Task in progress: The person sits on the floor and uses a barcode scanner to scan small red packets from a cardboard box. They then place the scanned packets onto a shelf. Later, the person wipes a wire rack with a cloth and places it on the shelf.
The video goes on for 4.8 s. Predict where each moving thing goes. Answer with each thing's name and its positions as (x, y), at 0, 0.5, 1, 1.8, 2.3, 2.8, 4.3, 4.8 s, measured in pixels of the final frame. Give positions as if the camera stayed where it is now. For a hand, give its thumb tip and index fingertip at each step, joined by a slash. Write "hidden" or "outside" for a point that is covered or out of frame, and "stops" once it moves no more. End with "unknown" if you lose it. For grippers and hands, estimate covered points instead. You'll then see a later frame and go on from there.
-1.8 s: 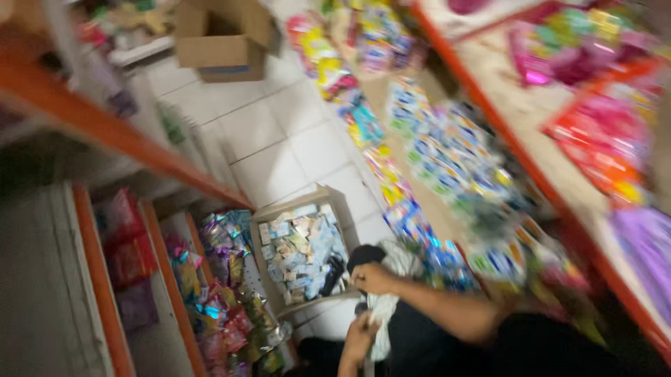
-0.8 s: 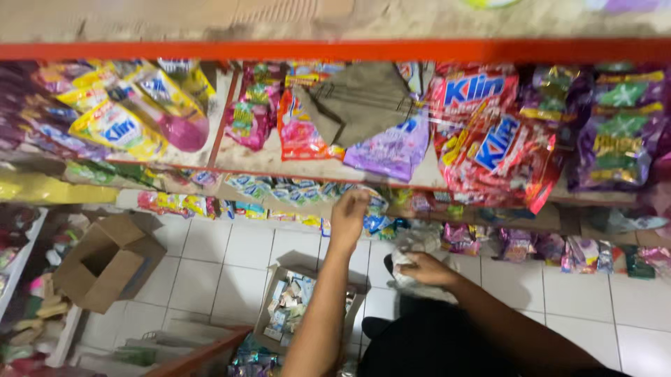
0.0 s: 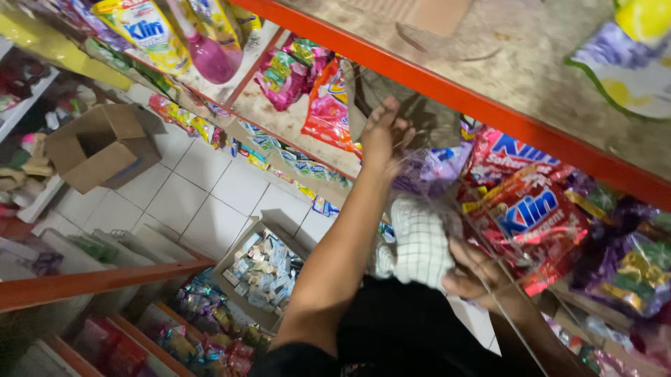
white checked cloth: (417, 243) (374, 264) (373, 295) (281, 322) (280, 317) (252, 308) outside (315, 364)
long wire shelf rack: (451, 215) (421, 226) (348, 229) (133, 330) outside outside (263, 288) (253, 309)
left hand: (393, 107)/(392, 105) (327, 146)/(319, 131) (309, 191)/(304, 174) (159, 285)/(154, 260) (35, 342)/(24, 315) (99, 373)/(83, 364) (294, 334)/(296, 322) (288, 332)/(284, 330)
right hand: (441, 277)/(429, 239) (398, 307)/(389, 245) (397, 326)/(407, 268) (281, 293)/(282, 277) (301, 290)/(298, 282) (242, 275)/(255, 278) (289, 355)/(287, 350) (304, 274)/(311, 272)

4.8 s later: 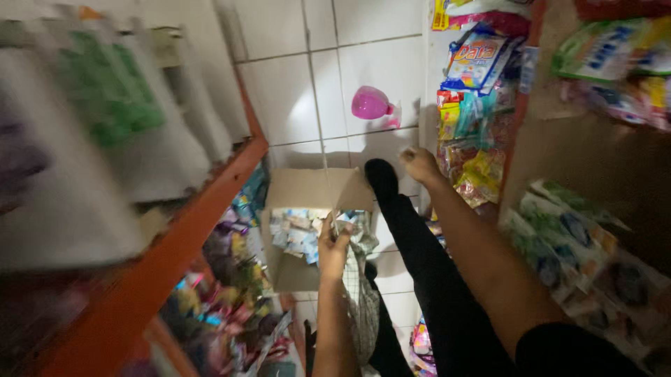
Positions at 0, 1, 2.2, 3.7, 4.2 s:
white checked cloth: (359, 293) (343, 278) outside outside outside
long wire shelf rack: (323, 157) (303, 145) outside outside outside
pink spray bottle: (373, 105) (374, 146) outside outside outside
left hand: (350, 229)/(340, 212) (330, 207)/(312, 194) outside outside outside
right hand: (399, 154)/(405, 157) (366, 156)/(390, 129) outside outside outside

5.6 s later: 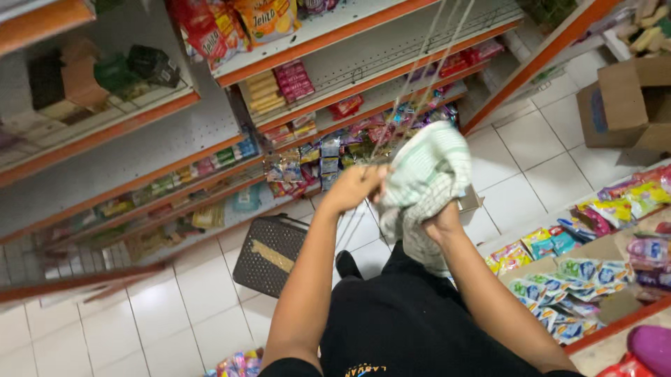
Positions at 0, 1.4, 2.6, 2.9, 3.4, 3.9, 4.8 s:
white checked cloth: (427, 188) (287, 239) (286, 228) (330, 244) (297, 209) (361, 159) (371, 49)
long wire shelf rack: (386, 141) (275, 264) (188, 232) (175, 253) (240, 202) (345, 130) (356, 7)
left hand: (384, 171)/(386, 184) (283, 267)/(278, 252) (186, 225)/(208, 218) (110, 268)/(146, 248) (131, 217)/(174, 208) (255, 151)/(264, 148) (289, 43)/(302, 36)
right hand: (430, 182)/(413, 183) (299, 241)/(305, 236) (303, 216)/(298, 212) (335, 234)/(333, 234) (321, 186)/(309, 179) (390, 118)/(373, 116) outside

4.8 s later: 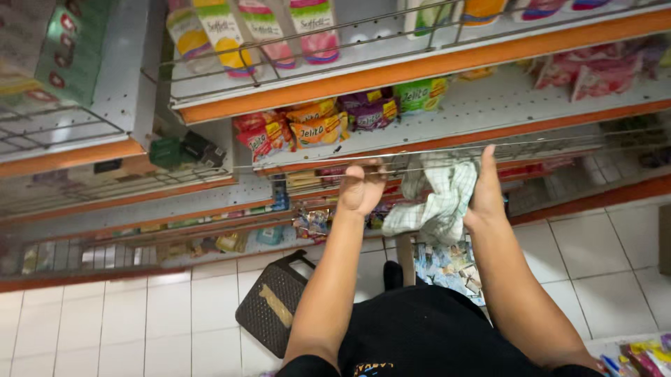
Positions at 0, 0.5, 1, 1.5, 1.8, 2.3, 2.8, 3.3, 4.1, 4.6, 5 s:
white checked cloth: (435, 199) (423, 173) (421, 163) (428, 167) (442, 172) (526, 168) (570, 142) (635, 185) (630, 143) (642, 151) (628, 155)
long wire shelf rack: (430, 157) (421, 140) (423, 134) (419, 130) (412, 137) (450, 135) (448, 138) (456, 138) (451, 136) (455, 134) (457, 138)
left hand: (354, 172)/(369, 164) (363, 149)/(365, 152) (353, 153)/(354, 149) (304, 147)/(301, 134) (357, 152)/(353, 144) (357, 147)/(359, 146) (361, 148)/(359, 147) (366, 148)/(359, 131) (373, 141)/(367, 136) (371, 142)/(369, 139) (375, 145)/(372, 137)
right hand: (491, 146)/(450, 143) (465, 111)/(439, 111) (460, 109)/(445, 111) (460, 108)/(457, 125) (457, 116)/(462, 124) (567, 132)/(578, 122) (569, 109)/(576, 101) outside outside outside outside

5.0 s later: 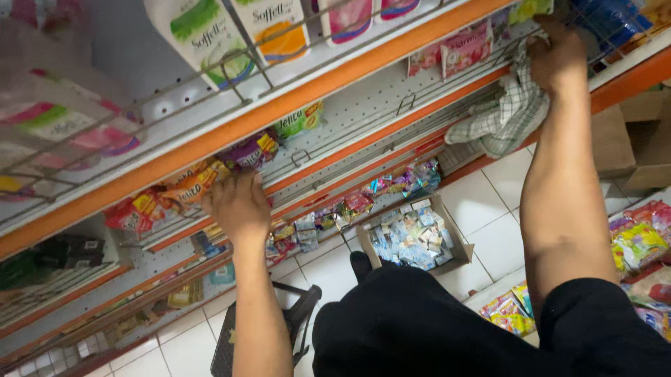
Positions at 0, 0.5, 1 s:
white checked cloth: (508, 108) (384, 213) (287, 341)
long wire shelf rack: (354, 131) (339, 122) (339, 122)
left hand: (258, 181)/(253, 174) (252, 251)/(235, 244) (271, 329)/(264, 322)
right hand: (538, 44)/(540, 20) (390, 193)/(393, 198) (268, 309)/(268, 307)

